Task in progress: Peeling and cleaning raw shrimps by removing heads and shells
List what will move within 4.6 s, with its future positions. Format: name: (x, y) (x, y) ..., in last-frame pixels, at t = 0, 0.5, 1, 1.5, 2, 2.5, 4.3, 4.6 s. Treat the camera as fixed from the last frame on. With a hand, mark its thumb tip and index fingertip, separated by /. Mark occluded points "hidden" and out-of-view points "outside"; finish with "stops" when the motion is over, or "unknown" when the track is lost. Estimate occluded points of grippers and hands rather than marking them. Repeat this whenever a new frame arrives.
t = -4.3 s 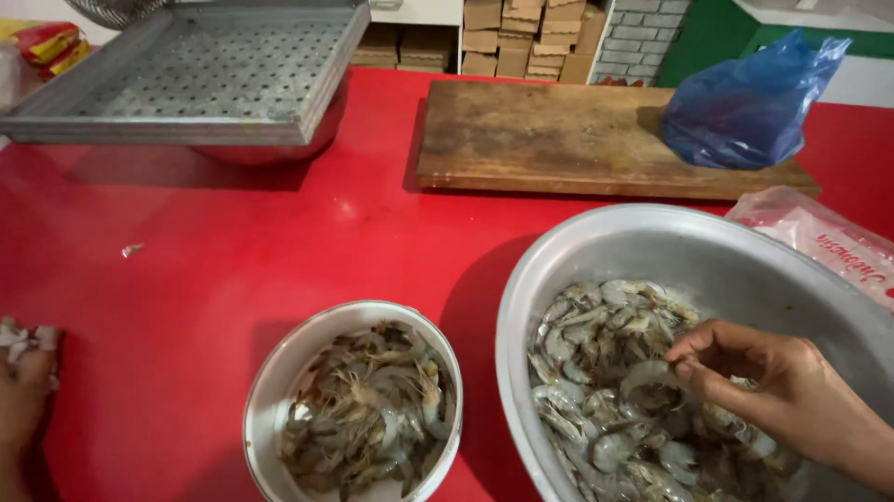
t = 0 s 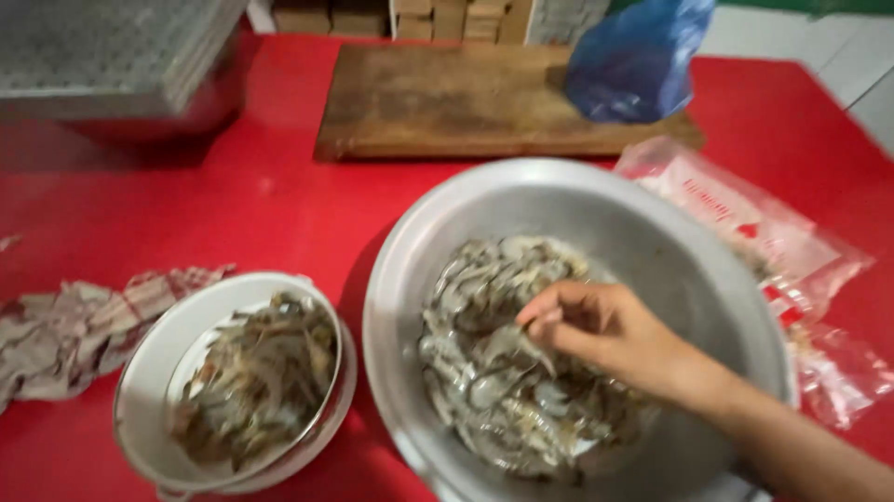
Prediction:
raw grey shrimp: (511, 344) (511, 350) (508, 336) (526, 321) (516, 317) (529, 331) (511, 354) (504, 358)
right hand: (535, 331)/(523, 322) (534, 344)/(520, 332) (548, 343)/(537, 334) (557, 320)/(556, 324) (551, 330)/(547, 307) (562, 338)/(563, 322) (639, 368)/(636, 369) (632, 436)/(620, 445)

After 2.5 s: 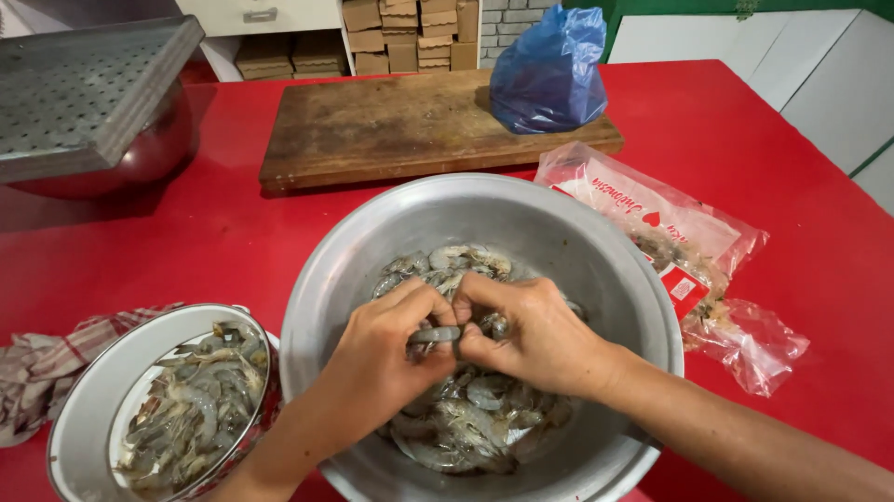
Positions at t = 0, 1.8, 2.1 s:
raw grey shrimp: (436, 335) (432, 359) (431, 365)
left hand: (447, 351)/(446, 334) (435, 374)/(436, 368) (423, 381)/(424, 377)
right hand: (470, 338)/(468, 323) (541, 358)/(540, 359) (538, 423)/(529, 432)

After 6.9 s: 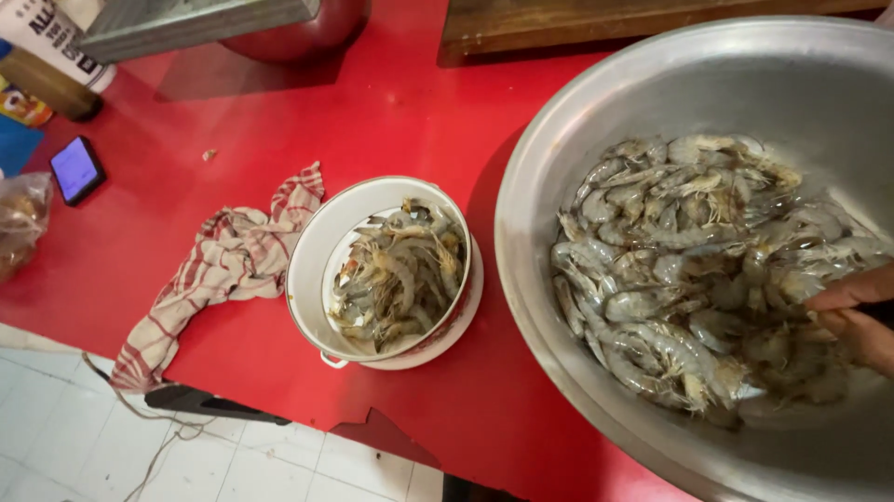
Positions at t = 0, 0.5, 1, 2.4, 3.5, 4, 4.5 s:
right hand: (823, 306)/(810, 307) (851, 328)/(824, 312) (824, 306)/(802, 307) outside outside outside/(858, 252) (673, 310)/(628, 268)

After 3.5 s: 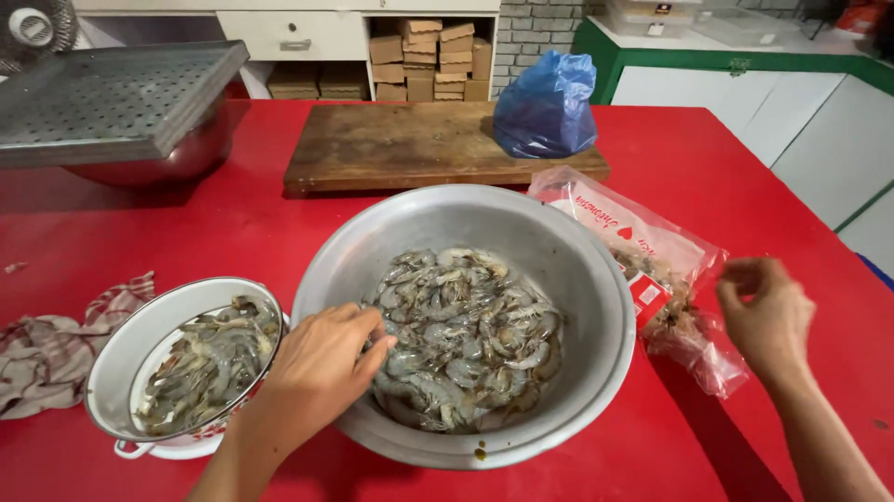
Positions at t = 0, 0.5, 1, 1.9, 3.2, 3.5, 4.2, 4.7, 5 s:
raw grey shrimp: hidden hidden hidden (399, 305) (419, 280) (421, 276) (409, 269) (400, 264) (401, 265)
left hand: (387, 341)/(369, 347) (393, 320)/(386, 330) (385, 328)/(382, 335) (403, 319)/(403, 305) (416, 289)/(421, 291) (418, 288)/(421, 283) (412, 274)/(412, 277) (399, 267)/(409, 270) (402, 267)/(411, 274)
right hand: (722, 282)/(725, 271) (524, 312)/(508, 302) (440, 359)/(409, 332) (409, 309)/(404, 293) (438, 282)/(431, 274) stops

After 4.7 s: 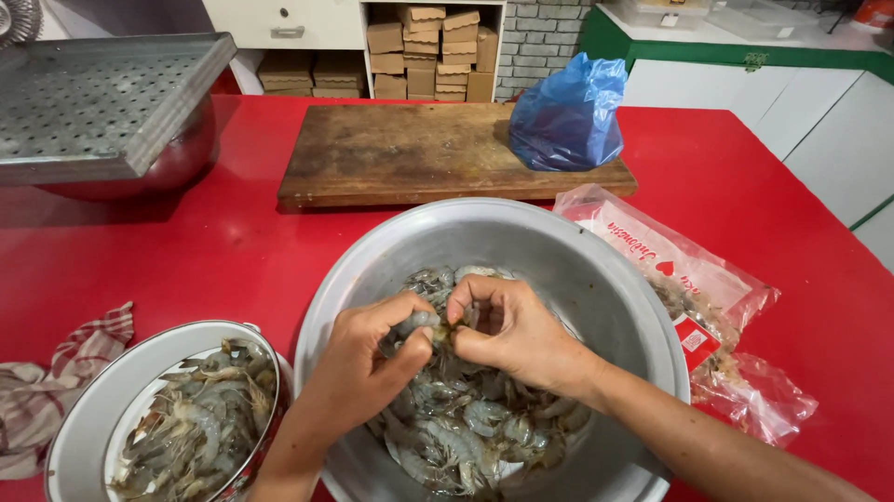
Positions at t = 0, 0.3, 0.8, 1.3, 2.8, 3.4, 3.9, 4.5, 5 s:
raw grey shrimp: (420, 323) (422, 324) (422, 330) (420, 337) (437, 376) (419, 379) (441, 383) (454, 381) (438, 378)
left hand: (422, 333)/(432, 334) (424, 332)/(434, 339) (425, 339)/(432, 351) (425, 345)/(422, 355) (444, 384)/(445, 381) (433, 386)/(427, 404) (446, 391)/(428, 404) (467, 388)/(464, 379) (438, 395)/(434, 398)
right hand: (458, 337)/(453, 326) (462, 338)/(456, 328) (461, 345)/(457, 337) (481, 452)/(462, 447) (504, 364)/(500, 356) (759, 322)/(741, 318) (721, 327)/(709, 311) (491, 377)/(485, 351) (469, 379)/(468, 382)

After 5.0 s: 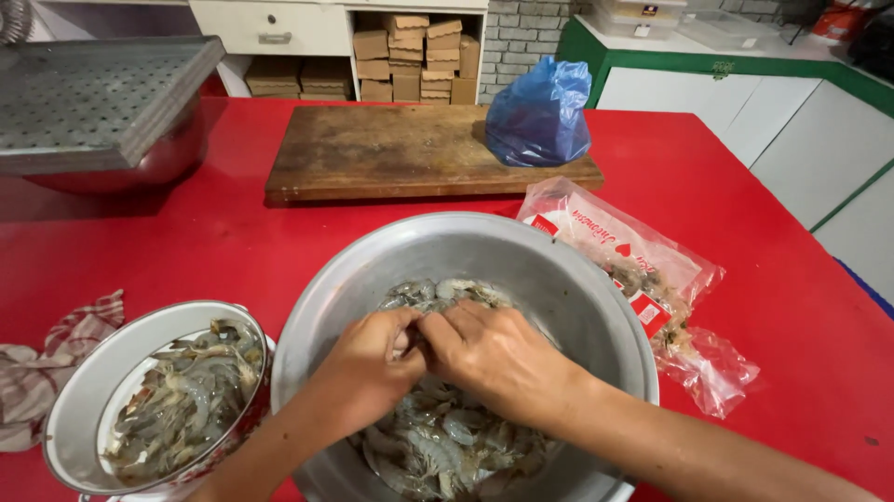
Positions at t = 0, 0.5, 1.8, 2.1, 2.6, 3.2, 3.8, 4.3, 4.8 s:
raw grey shrimp: (415, 342) (413, 342) (422, 349) (431, 357) (422, 337) (420, 341) (409, 344) (424, 348) (414, 341)
left hand: (415, 357)/(411, 359) (411, 354)/(423, 367) (411, 361)/(404, 374) (427, 359)/(436, 375) (436, 353)/(404, 350) (421, 351)/(407, 364) (404, 341)/(397, 380) (419, 343)/(413, 383) (406, 327)/(414, 364)
right hand: (443, 342)/(442, 344) (436, 359)/(449, 346) (438, 359)/(437, 343) (450, 351)/(442, 344) (433, 351)/(442, 334) (446, 347)/(441, 340) (459, 320)/(455, 320) (432, 316)/(435, 323) (434, 331)/(423, 324)

